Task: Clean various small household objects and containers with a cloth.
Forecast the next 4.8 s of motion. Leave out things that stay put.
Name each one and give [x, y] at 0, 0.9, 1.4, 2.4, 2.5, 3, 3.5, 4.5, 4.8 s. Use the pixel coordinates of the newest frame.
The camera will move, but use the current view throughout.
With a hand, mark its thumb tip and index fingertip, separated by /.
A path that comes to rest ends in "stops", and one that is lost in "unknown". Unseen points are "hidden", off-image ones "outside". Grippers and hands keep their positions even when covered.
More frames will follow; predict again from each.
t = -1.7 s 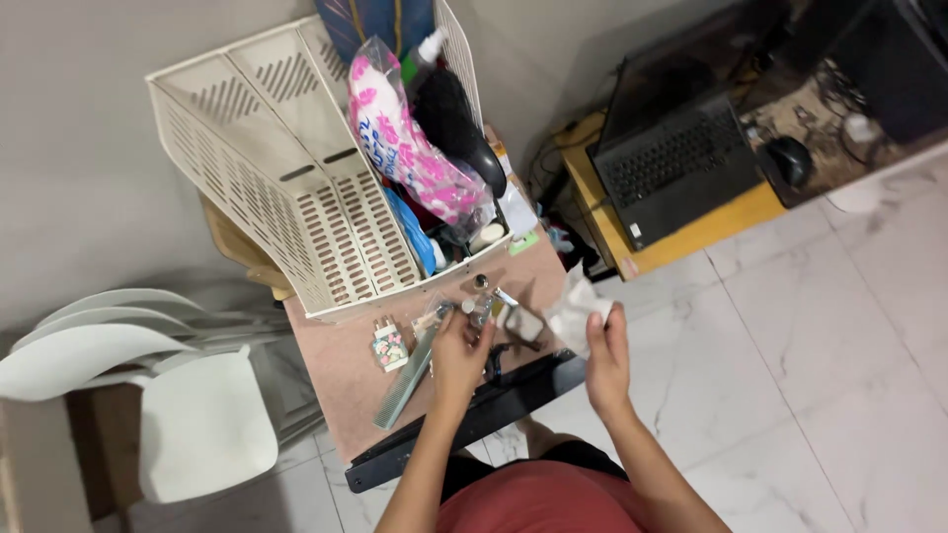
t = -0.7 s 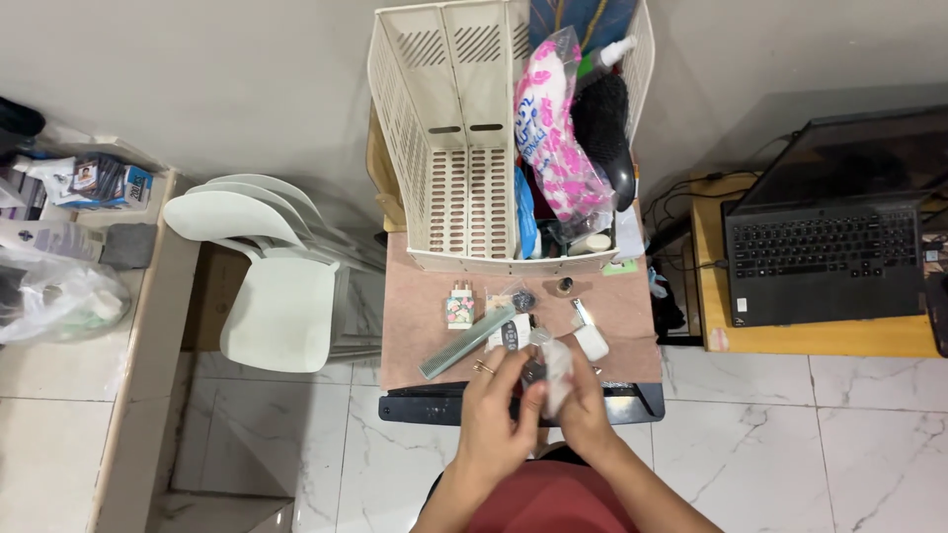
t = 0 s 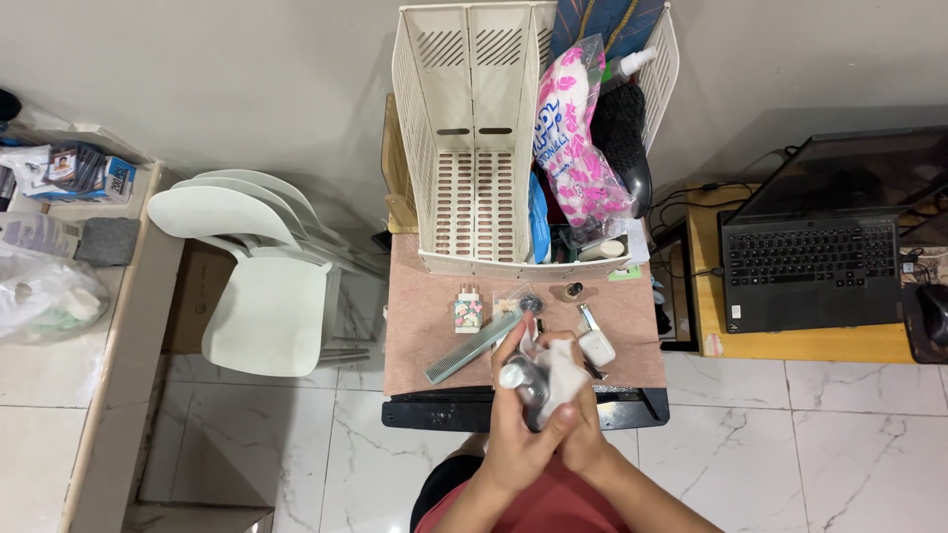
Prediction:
white cleaning wipe: [561, 376] [576, 344] [526, 378] [575, 415] [586, 412] [592, 405] [505, 423] outside outside
clear glass perfume bottle with silver cap: [524, 385] [515, 381] hidden hidden [572, 437] [567, 427] [452, 475] outside outside
left hand: [573, 406]/[520, 323] [544, 393]/[527, 329] [541, 411]/[514, 318] [563, 428]/[553, 333] [567, 426]/[563, 338] [563, 442]/[551, 419] [465, 480]/[433, 451] outside outside
right hand: [559, 389]/[535, 347] [585, 338]/[573, 327] [530, 368]/[541, 378] [589, 409]/[581, 390] [593, 403]/[588, 391] [597, 396]/[578, 385] [490, 436]/[487, 414] outside outside

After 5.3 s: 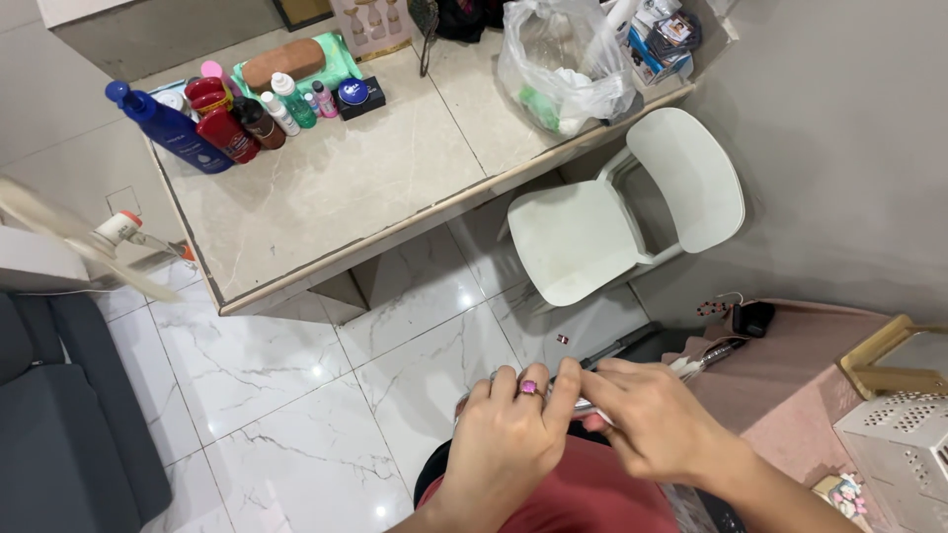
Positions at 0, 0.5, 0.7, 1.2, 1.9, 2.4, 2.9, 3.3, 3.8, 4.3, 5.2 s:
white cleaning wipe: [594, 413] [620, 342] [597, 351] [539, 286] [406, 119] [370, 95] [347, 121] [356, 110] [396, 109] [463, 171] outside
clear glass perfume bottle with silver cap: [576, 406] [586, 352] [591, 314] [512, 250] [337, 47] [322, 49] [307, 86] [311, 74] [326, 97] [306, 95] hidden
left hand: [558, 407]/[559, 359] [594, 372]/[565, 317] [589, 335]/[573, 298] [488, 256]/[505, 251] [367, 115]/[370, 93] [349, 139]/[332, 132] [329, 145]/[327, 145] [332, 134]/[330, 139] [331, 140]/[327, 148] [417, 172]/[425, 170] [625, 498]/[628, 495]
right hand: [599, 420]/[583, 386] [631, 341]/[595, 327] [613, 320]/[583, 311] [508, 302]/[503, 255] [383, 128]/[384, 113] [356, 106]/[357, 92] [345, 129]/[331, 109] [353, 116]/[341, 95] [388, 113]/[384, 98] [467, 153]/[473, 140] outside

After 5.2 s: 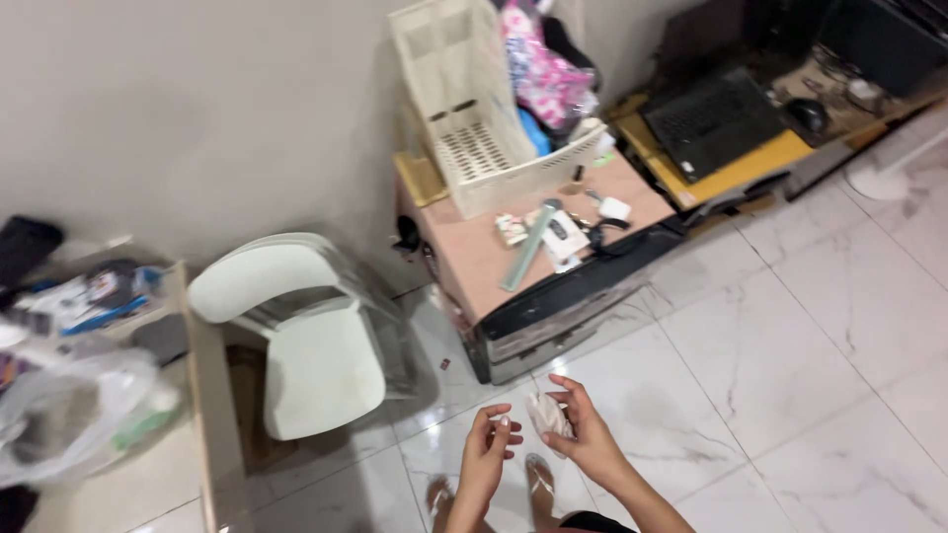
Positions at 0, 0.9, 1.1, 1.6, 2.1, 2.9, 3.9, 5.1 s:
white cleaning wipe: [550, 416] [671, 254] [676, 242] [658, 177] [647, 200] [630, 182] [640, 211] [631, 204]
beige nail polish bottle with black cap: [576, 179] [576, 179] [572, 179] [628, 203] [627, 190] [603, 196] [618, 192] [603, 188]
left hand: [504, 420]/[507, 409] [583, 186]/[563, 180] [582, 184]/[561, 181] [646, 201]/[641, 191] [631, 193]/[618, 192] [615, 183]/[609, 194] [626, 181]/[621, 200] [606, 173]/[610, 195]
right hand: [540, 438]/[545, 379] [671, 243]/[669, 239] [681, 227]/[669, 229] [699, 182]/[679, 184] [640, 214]/[636, 186] [667, 163]/[638, 171] [639, 213]/[626, 205] [630, 203]/[611, 197]

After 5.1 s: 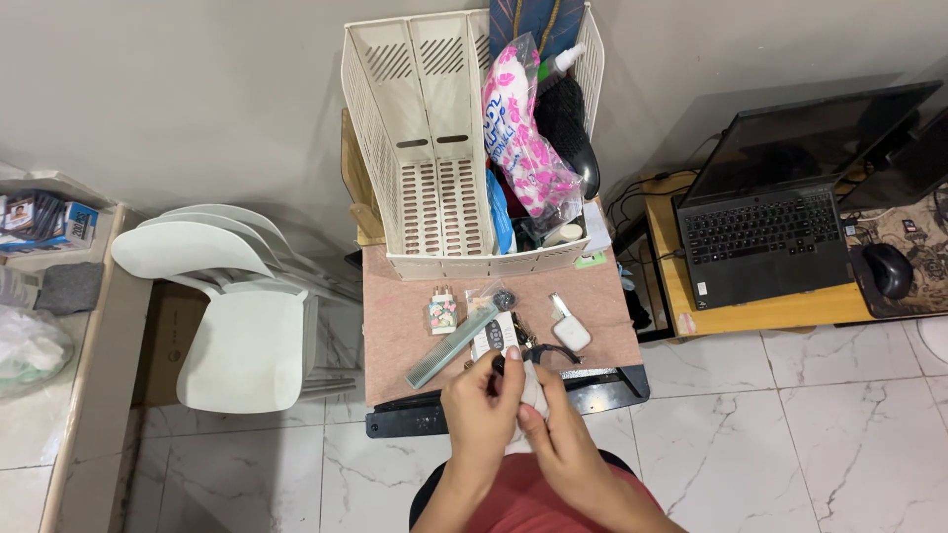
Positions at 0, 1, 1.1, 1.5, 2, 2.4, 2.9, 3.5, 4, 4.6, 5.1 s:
white cleaning wipe: [530, 403] [553, 453] [548, 454] [545, 448] [546, 448] [531, 442] [558, 361] [550, 369] [544, 391] [549, 400] [567, 381]
beige nail polish bottle with black cap: [502, 369] [533, 411] [531, 411] [527, 400] [529, 421] [509, 418] [514, 406] [535, 402] [510, 412] [520, 410] [539, 382]
left hand: [513, 353]/[512, 377] [523, 368]/[534, 395] [520, 368]/[531, 392] [543, 386]/[519, 407] [505, 379]/[518, 397] [491, 379]/[502, 394] [517, 419]/[505, 388] [540, 419]/[508, 395] [525, 408]/[497, 381] [540, 411]/[514, 375] [541, 402]/[517, 385]
right hand: [524, 407]/[517, 374] [568, 426]/[534, 388] [551, 436]/[531, 387] [553, 414]/[531, 390] [551, 433]/[551, 405] [541, 427]/[535, 410] [589, 369]/[577, 344] [558, 420]/[558, 392] [580, 413]/[552, 393] [566, 430]/[584, 416] [546, 395]/[569, 366]

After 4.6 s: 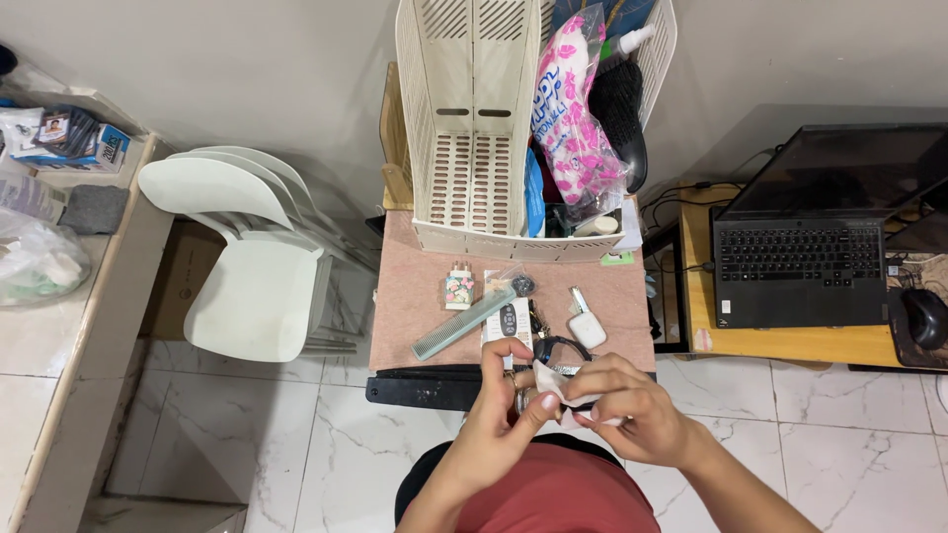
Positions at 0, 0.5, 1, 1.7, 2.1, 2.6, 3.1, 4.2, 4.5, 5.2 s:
white cleaning wipe: [561, 389] [581, 373] [631, 368] [585, 392] [574, 343] [572, 357] [569, 380] [571, 365] stops
beige nail polish bottle with black cap: [530, 394] [553, 370] [554, 373] [551, 378] [546, 335] [541, 339] [540, 356] [529, 347] [537, 359] [534, 358]
left hand: [552, 399]/[529, 358] [553, 390]/[532, 369] [550, 372]/[545, 365] [546, 354]/[555, 359] [546, 346]/[549, 335] [545, 350]/[544, 332] [515, 332]/[535, 332] [538, 350]/[543, 336] [536, 349]/[542, 349] [552, 368]/[548, 346]
right hand: [574, 422]/[597, 411] [557, 384]/[586, 358] [618, 386]/[639, 353] [587, 413]/[575, 370] [567, 344]/[563, 331] [565, 367]/[561, 344] [584, 385]/[566, 360] [571, 396]/[560, 365] [569, 373]/[568, 345] [582, 357]/[575, 346]

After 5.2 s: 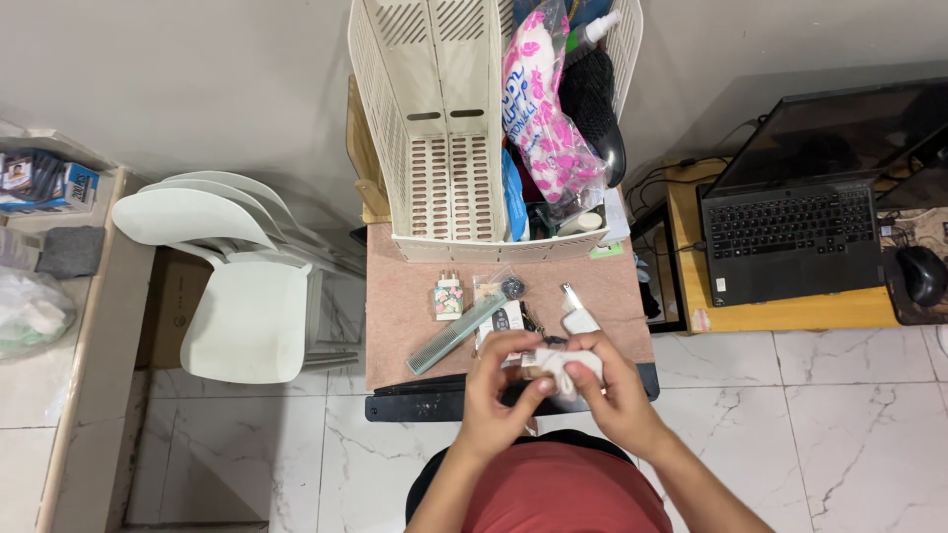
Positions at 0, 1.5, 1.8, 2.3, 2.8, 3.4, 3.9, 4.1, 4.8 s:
white cleaning wipe: [569, 370] [557, 400] [475, 442] [260, 499] outside outside outside outside outside
beige nail polish bottle with black cap: [526, 370] [557, 467] [481, 505] outside outside outside outside outside outside
left hand: [545, 378]/[539, 357] [542, 472]/[495, 408] [451, 518]/[428, 447] outside outside outside outside outside outside
right hand: [576, 361]/[568, 349] [582, 392]/[563, 375] [494, 437]/[473, 427] [255, 500]/[255, 477] outside outside outside outside outside

